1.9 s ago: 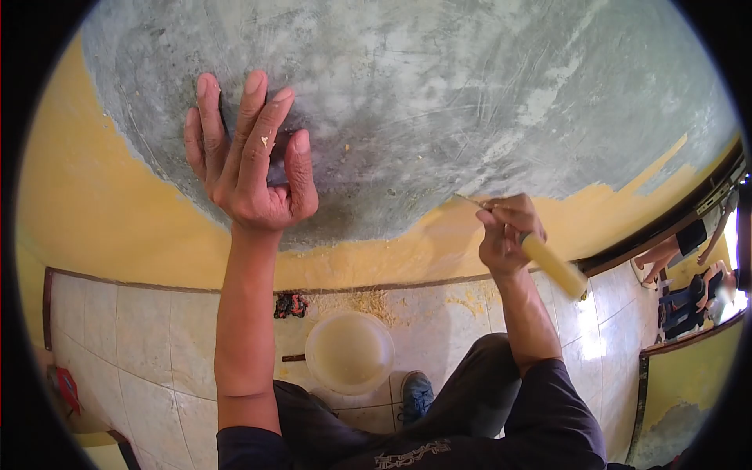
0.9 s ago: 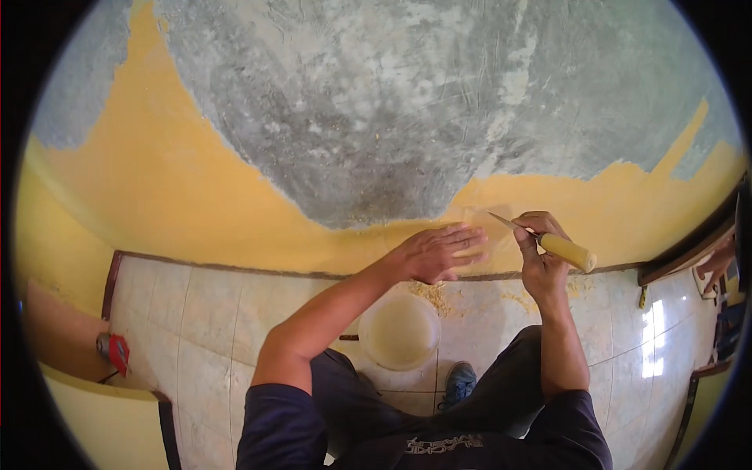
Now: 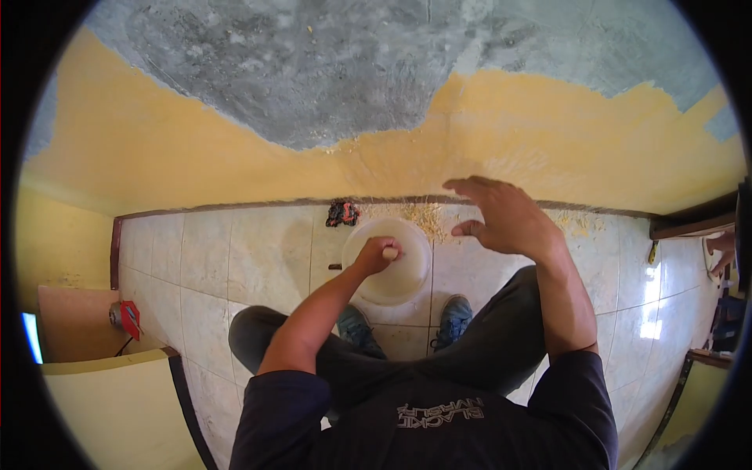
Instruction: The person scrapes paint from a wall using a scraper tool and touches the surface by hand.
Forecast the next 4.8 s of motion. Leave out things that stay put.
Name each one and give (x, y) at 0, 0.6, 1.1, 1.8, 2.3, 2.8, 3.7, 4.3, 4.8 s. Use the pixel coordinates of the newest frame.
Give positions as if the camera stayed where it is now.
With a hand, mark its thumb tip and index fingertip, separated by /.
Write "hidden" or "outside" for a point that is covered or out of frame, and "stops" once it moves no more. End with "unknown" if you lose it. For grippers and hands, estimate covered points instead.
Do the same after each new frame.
paint scraper with yellow handle: (389, 253) (396, 259) (392, 244) (380, 180) (326, 42) (415, 73) (393, 48) (407, 89) (400, 61)
left hand: (400, 254)/(401, 249) (389, 257)/(397, 259) (374, 239)/(386, 238) (389, 207)/(385, 190) (396, 59)/(383, 55) (417, 64)/(435, 54) (432, 56)/(433, 53) (422, 70)/(437, 65) (430, 58)/(427, 60)
right hand: (459, 229)/(454, 186) (455, 259)/(445, 210) (437, 270)/(436, 251) (424, 313)/(411, 286) (427, 300)/(409, 275) (441, 302)/(420, 277) (440, 315)/(422, 290) (434, 311)/(412, 286) (431, 308)/(410, 280)

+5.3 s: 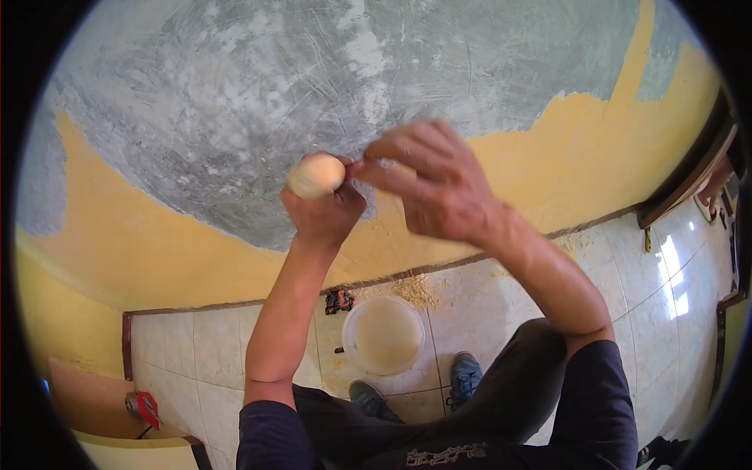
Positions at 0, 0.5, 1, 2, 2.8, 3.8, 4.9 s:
paint scraper with yellow handle: (325, 174) (323, 177) (311, 185) (295, 188) (318, 195) (339, 196) (328, 207)
left hand: (342, 161)/(343, 164) (349, 168)/(348, 169) (356, 163)/(342, 166) (343, 163)/(330, 168) (354, 168)/(346, 175) (356, 176)/(350, 183) (351, 178)/(345, 183)
right hand: (398, 183)/(369, 168) (412, 120)/(384, 116) (403, 115)/(385, 105) (394, 112)/(388, 101) unknown

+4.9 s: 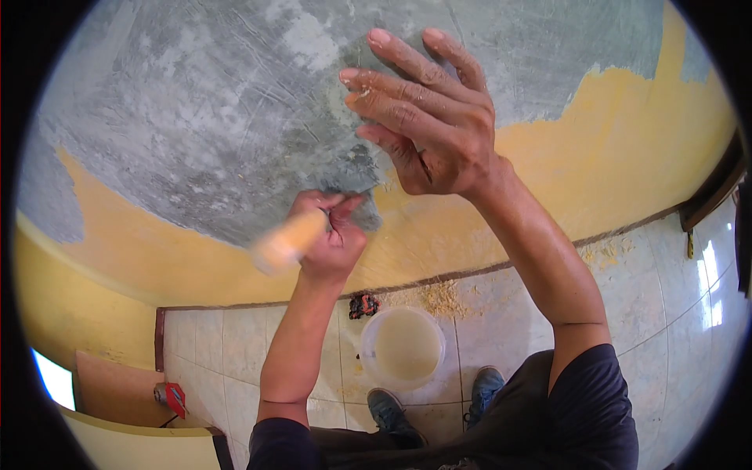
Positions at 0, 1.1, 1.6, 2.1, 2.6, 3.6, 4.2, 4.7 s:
paint scraper with yellow handle: (311, 224) (296, 233) (312, 221) (289, 237) (304, 236) (299, 237) (306, 238) (310, 242)
left hand: (339, 189)/(328, 197) (343, 198)/(331, 206) (343, 198)/(332, 205) (340, 203)/(325, 211) (340, 202)/(325, 209) (346, 207)/(333, 213) (346, 212)/(330, 219) (346, 215)/(329, 225)

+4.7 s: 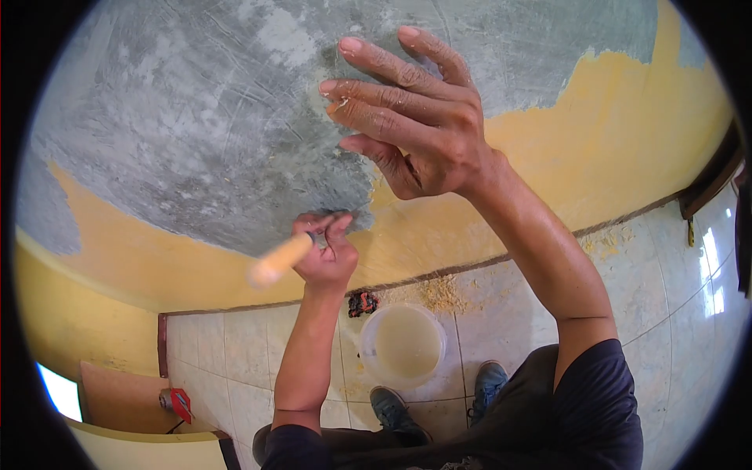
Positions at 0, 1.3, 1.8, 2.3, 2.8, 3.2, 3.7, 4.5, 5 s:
paint scraper with yellow handle: (301, 243) (315, 244) (302, 241) (311, 241) (302, 231) (303, 238) (297, 244) (301, 234) (286, 236)
left hand: (337, 214)/(319, 225) (344, 215)/(333, 225) (340, 217)/(325, 226) (338, 214)/(324, 222) (331, 202)/(319, 209) (337, 209)/(323, 217) (344, 205)/(328, 212) (342, 210)/(324, 224) (338, 210)/(322, 217)

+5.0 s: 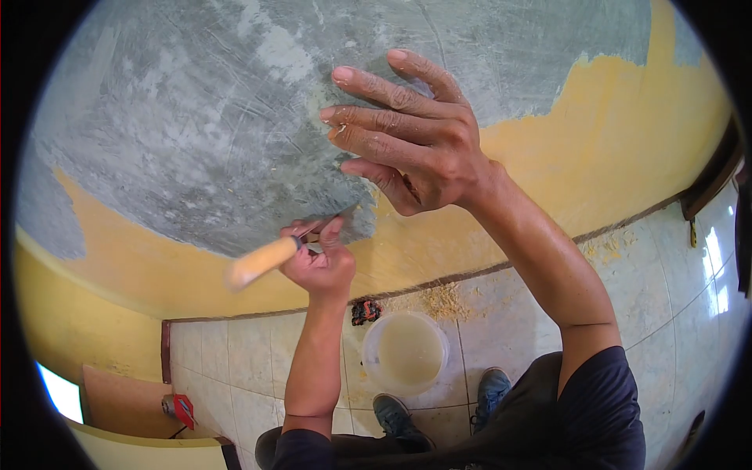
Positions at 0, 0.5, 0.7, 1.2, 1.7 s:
paint scraper with yellow handle: (288, 246) (310, 243) (315, 241) (309, 249) (278, 248)
right hand: (351, 161)/(345, 146) (350, 162)/(346, 147) (351, 163)/(345, 149) (349, 161)/(342, 148) (346, 180)/(342, 147)

